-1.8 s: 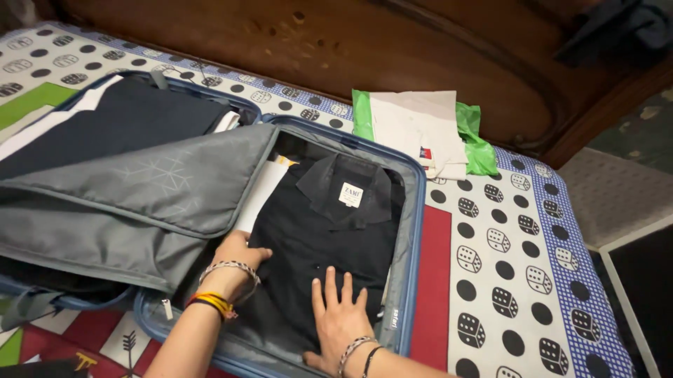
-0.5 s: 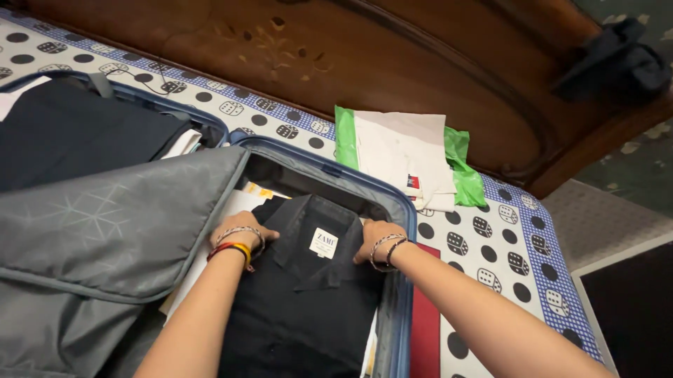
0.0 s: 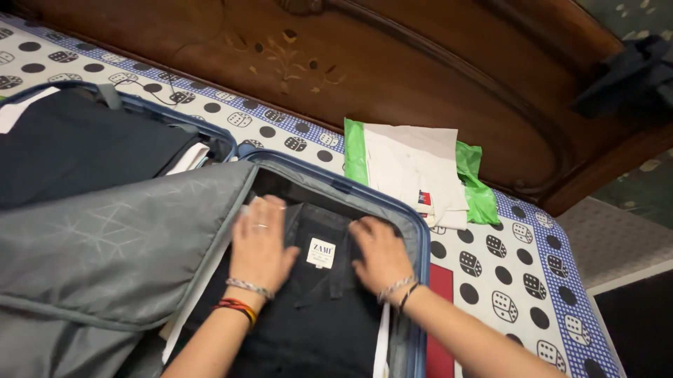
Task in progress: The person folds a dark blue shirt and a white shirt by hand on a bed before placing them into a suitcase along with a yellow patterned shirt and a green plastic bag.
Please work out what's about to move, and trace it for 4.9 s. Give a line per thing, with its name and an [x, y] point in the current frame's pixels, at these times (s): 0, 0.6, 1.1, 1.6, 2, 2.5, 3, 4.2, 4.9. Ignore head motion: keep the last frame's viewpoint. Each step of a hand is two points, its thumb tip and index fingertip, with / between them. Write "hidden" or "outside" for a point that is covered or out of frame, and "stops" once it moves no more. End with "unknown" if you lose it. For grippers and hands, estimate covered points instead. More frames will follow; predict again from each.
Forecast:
white button-up shirt: [412, 170] [412, 170] [413, 166] [413, 166] [413, 165] [454, 226] outside outside outside
left hand: [289, 249]/[266, 200] [438, 247]/[438, 221] [422, 228]/[415, 194] [423, 231]/[420, 193] [421, 232]/[423, 189] [447, 289]/[452, 233] outside outside/[452, 371] outside
right hand: [356, 264]/[354, 224] [450, 225]/[462, 214] [440, 188]/[437, 193] [441, 212]/[479, 224] [427, 204]/[432, 210] [493, 256]/[480, 257] outside outside outside

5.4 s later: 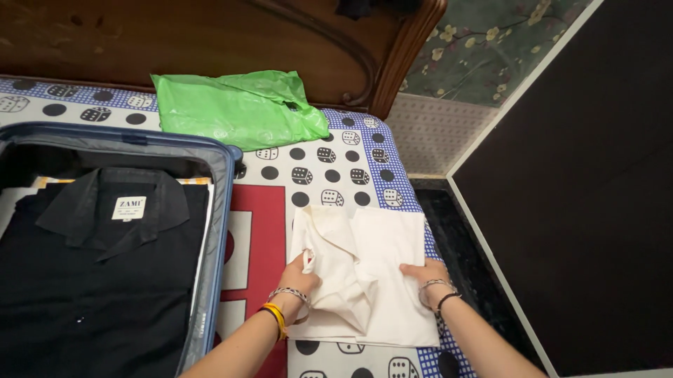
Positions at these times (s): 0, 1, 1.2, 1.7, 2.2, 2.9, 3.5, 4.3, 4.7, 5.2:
white button-up shirt: [363, 275] [341, 271] [338, 274] [346, 276] [355, 270] [339, 272] [316, 275] [370, 274] stops
left hand: [317, 281]/[315, 253] [308, 239]/[314, 216] [346, 314]/[351, 273] [339, 325]/[346, 276] [320, 309]/[338, 267] [258, 228]/[254, 206] [234, 215]/[234, 204] [282, 286]/[277, 284] [292, 301]/[292, 296] [292, 313]/[285, 312]
right hand: [402, 267]/[407, 265] [382, 265]/[420, 249] [405, 270]/[421, 248] [451, 263]/[445, 249] [462, 232]/[454, 213] [415, 228]/[411, 207] [339, 270]/[359, 244] [411, 280]/[432, 251] [342, 304]/[338, 286] [365, 270]/[361, 271]

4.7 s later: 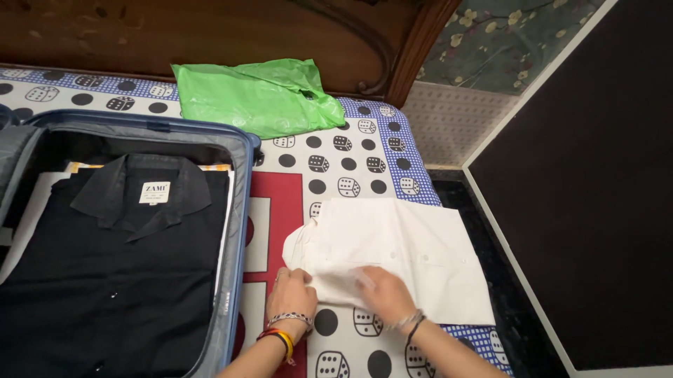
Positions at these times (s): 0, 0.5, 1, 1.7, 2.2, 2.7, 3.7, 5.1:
left hand: [309, 288]/[309, 284] [310, 300]/[302, 298] [295, 239]/[297, 239] [315, 222]/[317, 219] [326, 220]/[316, 200] [324, 229]/[327, 229] [311, 237]/[287, 229] [370, 253]/[369, 225]
right hand: [359, 292]/[355, 275] [382, 259]/[377, 260] [349, 240]/[348, 231] [390, 243]/[385, 241] [380, 216]/[362, 208] [355, 212]/[358, 204] [439, 254]/[466, 243] [403, 261]/[413, 235]

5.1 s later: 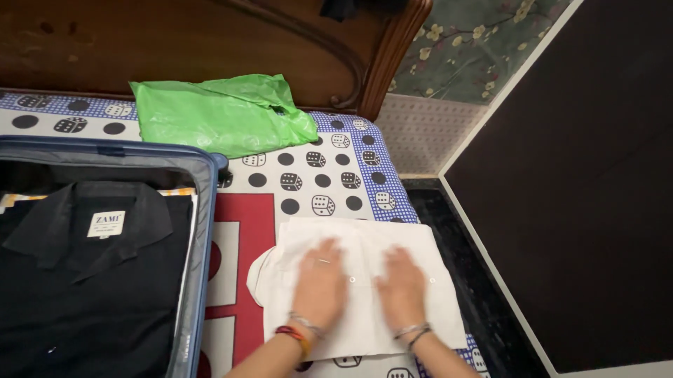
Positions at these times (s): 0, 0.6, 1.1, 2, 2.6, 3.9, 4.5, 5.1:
white button-up shirt: [357, 289] [357, 289] [357, 289] [330, 257] [312, 165] [88, 287] [95, 298] [89, 308]
left hand: [343, 278]/[341, 249] [321, 284]/[273, 251] [341, 263]/[317, 223] [375, 257]/[370, 227] [284, 156]/[314, 156] outside/[19, 283] [25, 356]/[21, 364] outside
right hand: [379, 283]/[387, 255] [412, 263]/[450, 257] [419, 245]/[430, 243] [417, 215]/[405, 214] [362, 242]/[326, 260] unknown

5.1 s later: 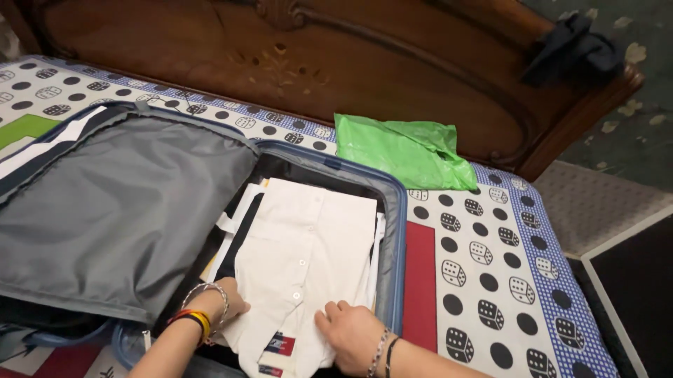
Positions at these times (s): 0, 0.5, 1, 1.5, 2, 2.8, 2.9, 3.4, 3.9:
white button-up shirt: [300, 268] [310, 250] [310, 250] [310, 250] [307, 261] [304, 264] stops
left hand: [250, 306]/[233, 297] [323, 234]/[303, 211] [318, 215]/[308, 192] [298, 223]/[266, 202] [287, 249]/[252, 226] [255, 275]/[236, 265] [254, 272]/[237, 260] [257, 271]/[236, 257] [258, 275]/[237, 273]
right hand: [335, 351]/[323, 317] [322, 243]/[328, 216] [326, 217]/[339, 197] [337, 219]/[364, 200] [340, 270]/[363, 249] [340, 290]/[361, 281] [341, 294]/[364, 283] [337, 304]/[363, 280] [335, 302]/[359, 287]

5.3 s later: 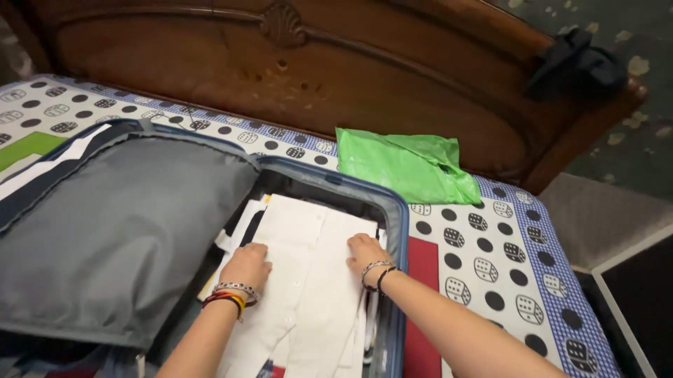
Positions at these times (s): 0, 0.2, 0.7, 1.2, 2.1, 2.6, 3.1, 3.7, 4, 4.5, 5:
white button-up shirt: [300, 286] [297, 275] [309, 264] [291, 258] stops
green plastic bag: [405, 167] [405, 167] [405, 167] [405, 167] [398, 165] [405, 163] [500, 236] [471, 301] [472, 283] [482, 296] [472, 303]
left hand: [269, 265]/[263, 252] [268, 243]/[262, 233] [276, 224]/[263, 216] [316, 233]/[304, 208] [408, 201]/[397, 186] [404, 199]/[403, 172] [420, 208]/[424, 188] outside [552, 294]/[523, 315] [527, 252]/[516, 292] [545, 287]/[521, 315]
right hand: [350, 259]/[349, 243] [352, 235]/[352, 218] [354, 216]/[359, 210] [321, 239]/[329, 213] [416, 197]/[414, 205] [431, 184]/[432, 188] [492, 265]/[498, 270] outside outside/[523, 376] outside/[562, 334] outside/[520, 354]

